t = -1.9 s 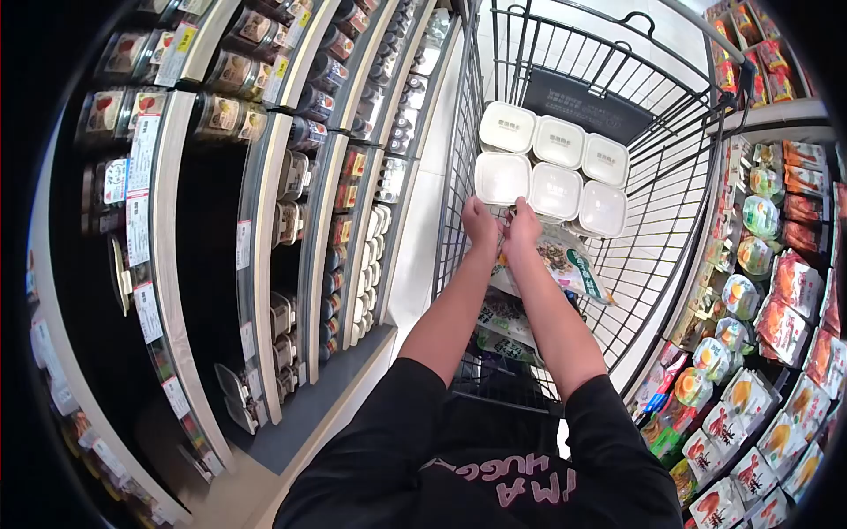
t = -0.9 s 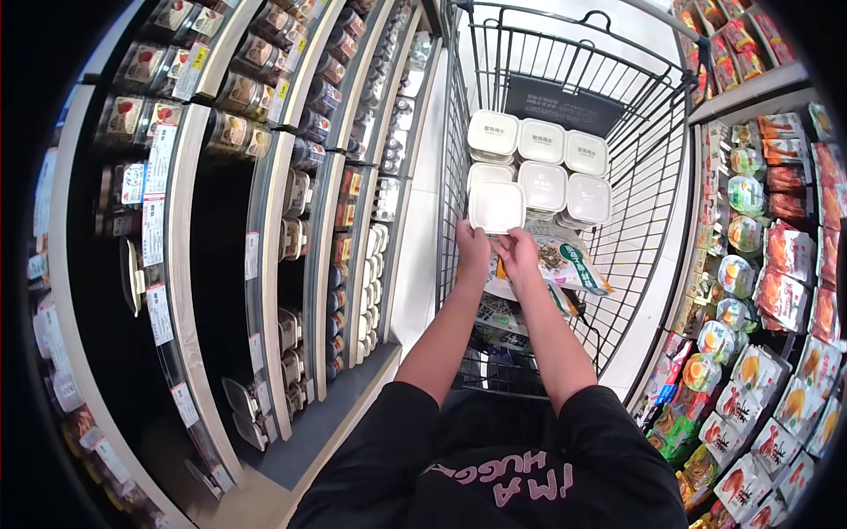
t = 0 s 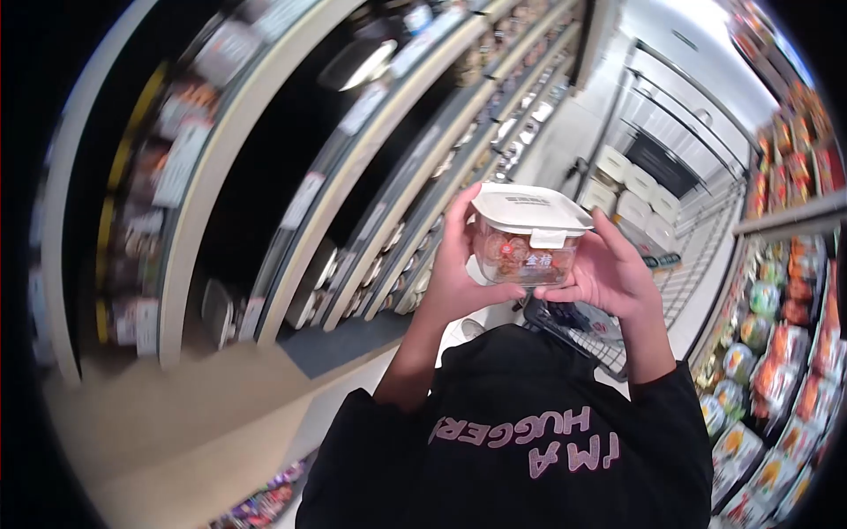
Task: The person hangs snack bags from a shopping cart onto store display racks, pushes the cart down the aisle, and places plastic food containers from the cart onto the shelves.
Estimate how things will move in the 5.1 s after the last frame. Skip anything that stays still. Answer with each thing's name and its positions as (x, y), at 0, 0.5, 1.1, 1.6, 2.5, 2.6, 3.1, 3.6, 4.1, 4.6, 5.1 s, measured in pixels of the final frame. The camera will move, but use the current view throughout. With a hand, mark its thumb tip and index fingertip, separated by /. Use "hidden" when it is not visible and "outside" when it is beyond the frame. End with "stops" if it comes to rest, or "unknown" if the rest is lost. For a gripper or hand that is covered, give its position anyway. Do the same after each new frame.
white-lidded clear container of red dried fruit: (528, 234) (385, 311) (297, 356) (210, 310) (202, 315) stops
white-lidded clear container of red dried fruit: (633, 212) (633, 212) (633, 212) (633, 212) (633, 212) (633, 212) (633, 212) (635, 204) (631, 205) (624, 196) (350, 300)
white snack bag with yellow edge and green label: hidden hidden hidden hidden hidden hidden (625, 226) (617, 253) (618, 244) hidden hidden
left hand: (530, 292)/(474, 182) (404, 353)/(343, 302) (331, 386)/(278, 360) (290, 362)/(269, 362) (405, 320)/(399, 312) (445, 309)/(442, 301) (605, 228)/(602, 220) (625, 201)/(614, 199) (620, 205)/(619, 210) (603, 158)/(606, 156) (377, 331)/(325, 285)
right hand: (597, 210)/(543, 220) (420, 273)/(409, 258) (325, 374)/(284, 325) (217, 327)/(205, 291) (362, 254)/(358, 253) (473, 231)/(471, 237) (655, 239)/(661, 234) (626, 235)/(620, 247) (636, 215)/(633, 220) (658, 179)/(629, 186) (410, 320)/(344, 259)

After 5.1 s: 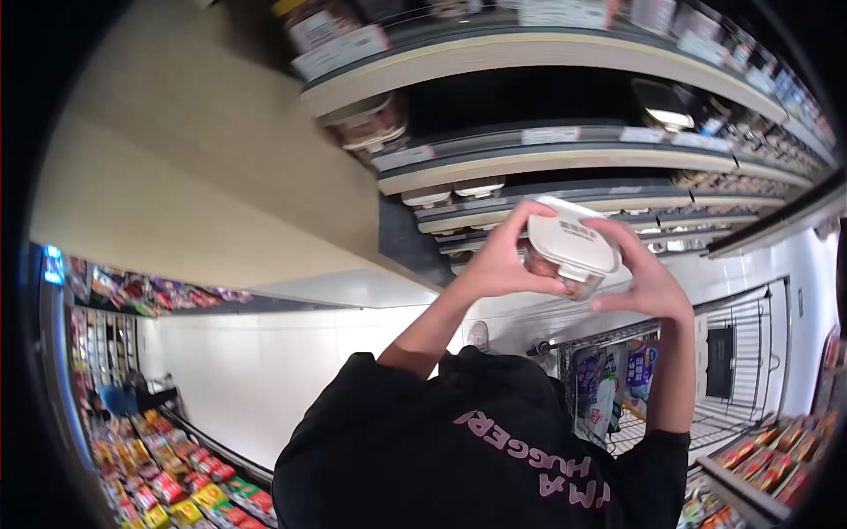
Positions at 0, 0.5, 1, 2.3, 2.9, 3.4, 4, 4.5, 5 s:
white-lidded clear container of red dried fruit: (570, 250) (467, 113) (452, 112) stops
white-lidded clear container of red dried fruit: (681, 400) (681, 400) (681, 400) (681, 400) (679, 402) (711, 373) (591, 235) (472, 109) (453, 99)
white snack bag with yellow edge and green label: hidden hidden hidden (679, 393) (654, 380) hidden hidden hidden hidden
left hand: (560, 289)/(556, 217) (438, 188)/(405, 153) (423, 193)/(404, 172) (698, 379)/(701, 372) (680, 391)/(679, 385) (703, 355)/(706, 346) (572, 276)/(543, 194) (449, 162)/(424, 136) (429, 148)/(405, 126)
right hand: (595, 307)/(593, 220) (477, 137)/(474, 84) (471, 132)/(472, 104) (694, 411)/(694, 412) (674, 410)/(666, 415) (698, 395)/(725, 385) (617, 274)/(630, 200) (487, 135)/(499, 76) (466, 113)/(466, 98)

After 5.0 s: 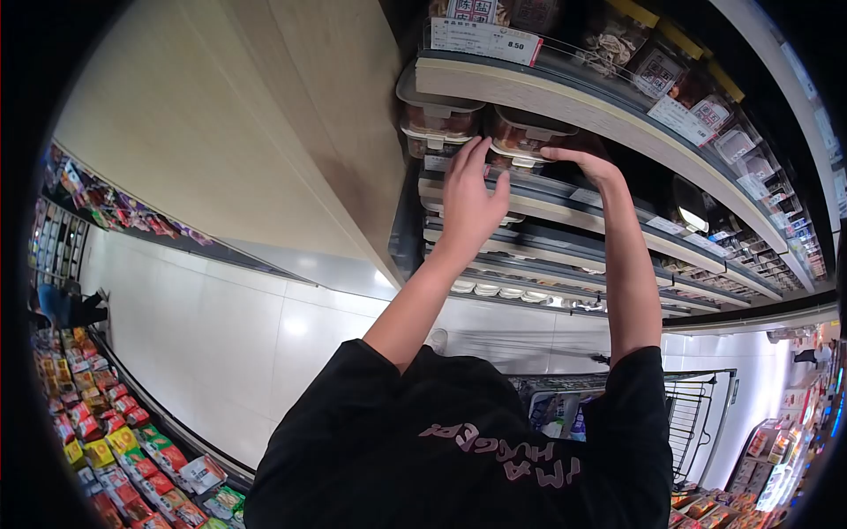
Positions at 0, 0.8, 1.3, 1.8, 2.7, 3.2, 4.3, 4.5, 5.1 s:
white-lidded clear container of orange dried fruit: (627, 444) (627, 444) (627, 444) (627, 444) (633, 458) (663, 432) (593, 325) (588, 323) (619, 240)
white snack bag with yellow edge and green label: hidden hidden (648, 442) (591, 438) (607, 432) stops
left hand: (502, 173)/(486, 141) (561, 278)/(570, 257) (631, 434)/(634, 432) (613, 427)/(611, 421) (618, 453)/(632, 444) (644, 438)/(659, 413) (582, 347)/(582, 305) (577, 346)/(576, 302) (613, 252)/(603, 225)
right hand: (543, 153)/(540, 135) (611, 284)/(638, 259) (632, 448)/(629, 447) (589, 439)/(588, 437) (635, 470)/(630, 468) (677, 451)/(667, 434) (614, 330)/(604, 318) (609, 329)/(599, 317) (645, 245)/(637, 249)

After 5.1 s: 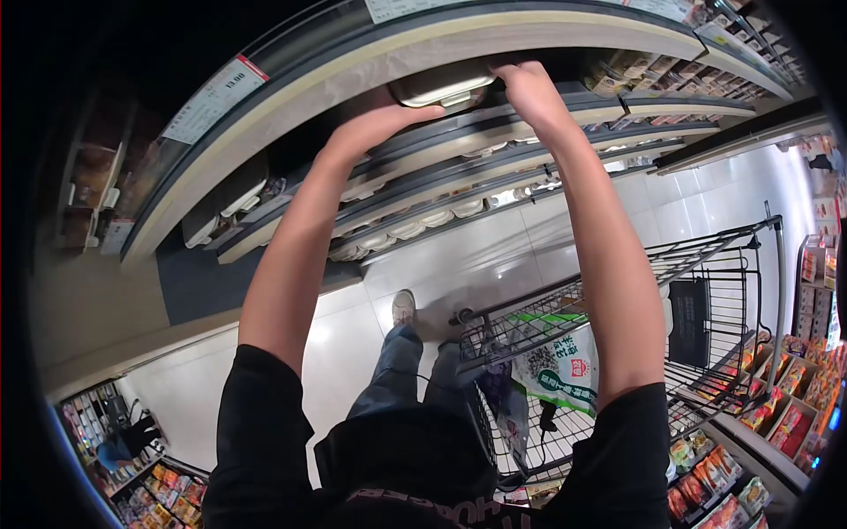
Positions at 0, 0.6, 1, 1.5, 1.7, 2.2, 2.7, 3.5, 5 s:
white-lidded clear container of orange dried fruit: (445, 87) (464, 91) stops
white-lidded clear container of orange dried fruit: (657, 320) (657, 320) (657, 320) (657, 320) (659, 322) (681, 378) (603, 402) (437, 84) (477, 66)
left hand: (442, 114)/(415, 83) (435, 137)/(400, 92) (654, 366)/(661, 350) (648, 313)/(638, 315) (649, 320)/(642, 321) (672, 366)/(683, 342) (554, 442)/(570, 315) (439, 103)/(438, 84) (472, 151)/(443, 113)
right hand: (496, 63)/(495, 81) (571, 139)/(568, 125) (666, 363)/(666, 359) (655, 333)/(649, 333) (655, 338)/(650, 341) (685, 401)/(678, 387) (660, 410)/(619, 391) (490, 49)/(479, 47) (629, 236)/(627, 219)

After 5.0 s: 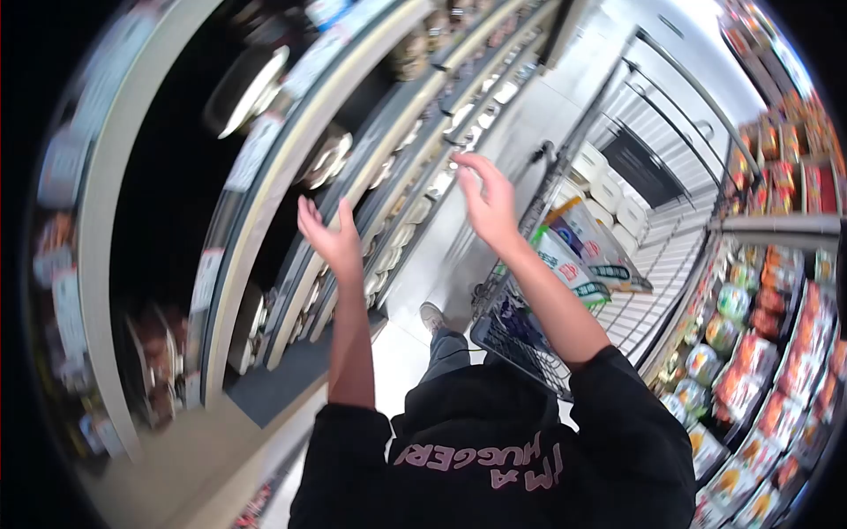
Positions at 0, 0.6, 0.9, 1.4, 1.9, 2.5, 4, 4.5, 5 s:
white-lidded clear container of orange dried fruit: (588, 163) (588, 163) (587, 160) (585, 164) (637, 202) (540, 268) (359, 104) (357, 102) (361, 94)
left hand: (349, 199)/(319, 192) (601, 204)/(600, 198) (572, 161)/(560, 169) (580, 176)/(562, 170) (630, 215)/(617, 196) (534, 310)/(495, 221) (331, 181)/(301, 174) (335, 171)/(305, 164) (341, 159)/(323, 173)
right hand: (467, 170)/(463, 159) (614, 215)/(607, 218) (600, 167)/(595, 171) (599, 173)/(595, 169) (658, 220)/(652, 216) (590, 240)/(560, 241) (371, 86)/(377, 77) (352, 123)/(375, 85) (357, 121)/(373, 100)

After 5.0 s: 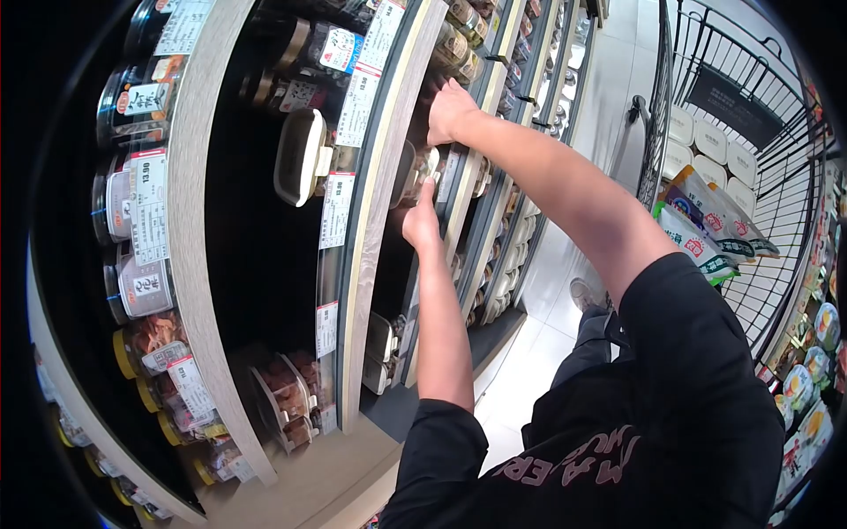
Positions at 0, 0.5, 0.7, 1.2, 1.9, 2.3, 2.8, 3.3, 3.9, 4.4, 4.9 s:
white-lidded clear container of orange dried fruit: (742, 164) (742, 164) (742, 164) (742, 164) (742, 164) (742, 164) (742, 164) (741, 165) (764, 158) (779, 170) (579, 199)
white snack bag with yellow edge and green label: (721, 216) (721, 216) (721, 216) (721, 216) (721, 216) (721, 216) (719, 246) (711, 251) (711, 251) (711, 251) hidden
left hand: (432, 183)/(420, 198) (422, 192)/(407, 195) (430, 196)/(398, 183) (433, 192)/(437, 192) (435, 179)/(432, 176) (481, 244)/(436, 243) (741, 187)/(734, 178) (738, 181)/(732, 182) (755, 156)/(755, 167) (764, 154)/(762, 137) (605, 244)/(547, 191)
right hand: (433, 141)/(441, 114) (445, 132)/(441, 128) (440, 150)/(434, 148) (452, 99)/(458, 101) (454, 90)/(465, 96) (585, 110)/(588, 122) (724, 254)/(715, 256) (751, 179)/(752, 181) (775, 180)/(773, 184) (806, 189)/(798, 188) (630, 178)/(622, 183)

